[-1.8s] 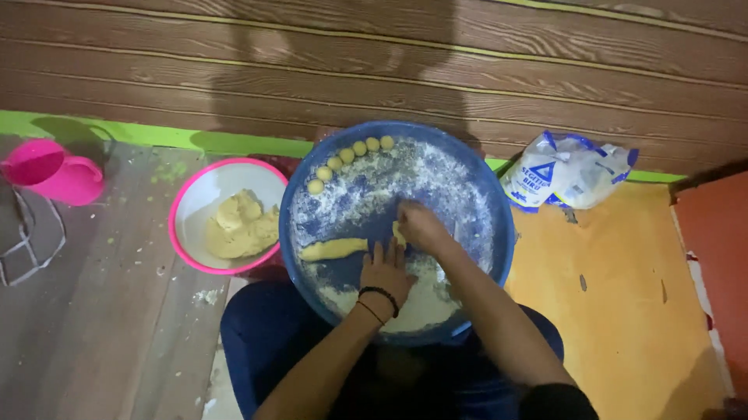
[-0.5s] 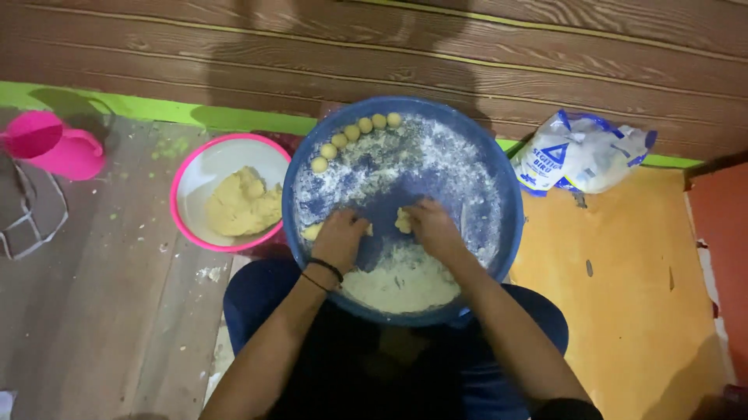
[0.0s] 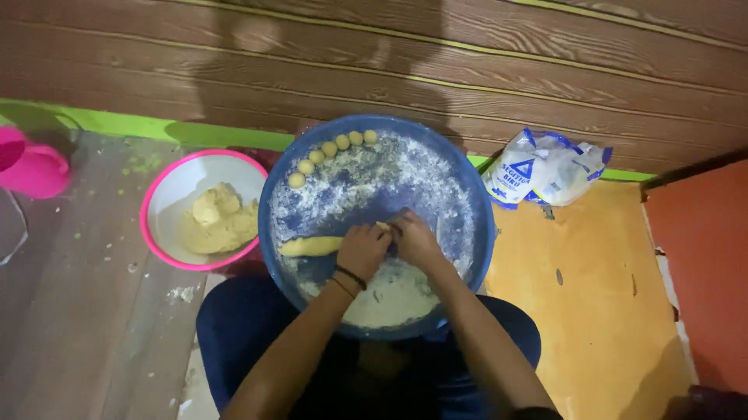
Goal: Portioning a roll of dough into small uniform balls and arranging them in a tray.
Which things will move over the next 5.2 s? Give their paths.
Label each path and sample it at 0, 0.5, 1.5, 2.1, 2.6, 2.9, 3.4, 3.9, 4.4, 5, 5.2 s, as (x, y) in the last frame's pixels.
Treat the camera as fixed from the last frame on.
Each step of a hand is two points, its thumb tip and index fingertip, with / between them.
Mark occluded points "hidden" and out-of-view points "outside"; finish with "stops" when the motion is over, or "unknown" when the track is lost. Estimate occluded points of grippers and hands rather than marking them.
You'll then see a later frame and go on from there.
small piece of yellow dough: (385, 228) (383, 223) (387, 238) (387, 243) (388, 238) (384, 241) (384, 237) stops
left hand: (385, 241)/(384, 237) (386, 261)/(381, 254) (378, 257)/(378, 235) (387, 240)/(384, 231) (375, 243)/(375, 240) (379, 242)/(375, 239) (382, 250)/(376, 240) (396, 266)/(382, 240) (402, 278)/(384, 247) (400, 275)/(386, 241) (394, 274)/(382, 243)
right hand: (392, 229)/(388, 226) (389, 225)/(387, 223) (389, 242)/(391, 236) (390, 244)/(391, 237) (392, 244)/(392, 231) (387, 252)/(391, 242) (388, 237)/(389, 233) (375, 217)/(390, 221) (373, 206)/(378, 203) (371, 197)/(383, 202) (372, 201)/(375, 199)

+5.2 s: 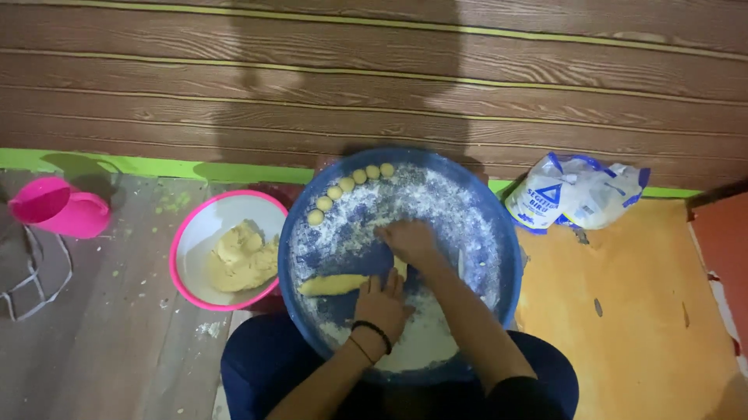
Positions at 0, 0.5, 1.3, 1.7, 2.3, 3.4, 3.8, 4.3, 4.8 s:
left hand: (410, 310)/(397, 278) (418, 302)/(398, 286) (413, 301)/(399, 276) (417, 309)/(397, 275) (413, 308)/(401, 278) (413, 310)/(400, 276) (412, 305)/(400, 277) (403, 292)/(394, 288) (382, 292)/(388, 272)
right hand: (386, 235)/(389, 232) (398, 241)/(394, 238) (397, 248)/(400, 242) (401, 250)/(399, 241) (395, 254)/(398, 250) (398, 261)/(400, 252) (399, 264)/(396, 254) (399, 272)/(399, 261) (398, 274)/(402, 266)

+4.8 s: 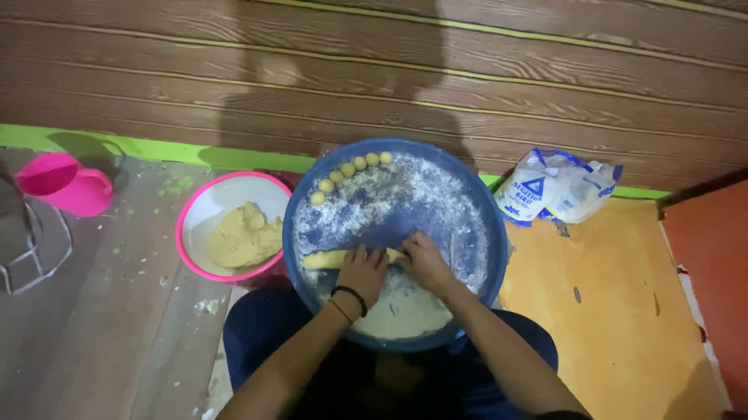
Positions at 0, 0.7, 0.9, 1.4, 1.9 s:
left hand: (379, 273)/(385, 256) (392, 252)/(391, 247) (405, 279)/(396, 248) (409, 284)/(394, 263) (409, 294)/(395, 263)
right hand: (395, 257)/(398, 250) (394, 241)/(402, 241) (393, 244)/(398, 242) (384, 234)/(392, 236) (379, 227)/(388, 235)

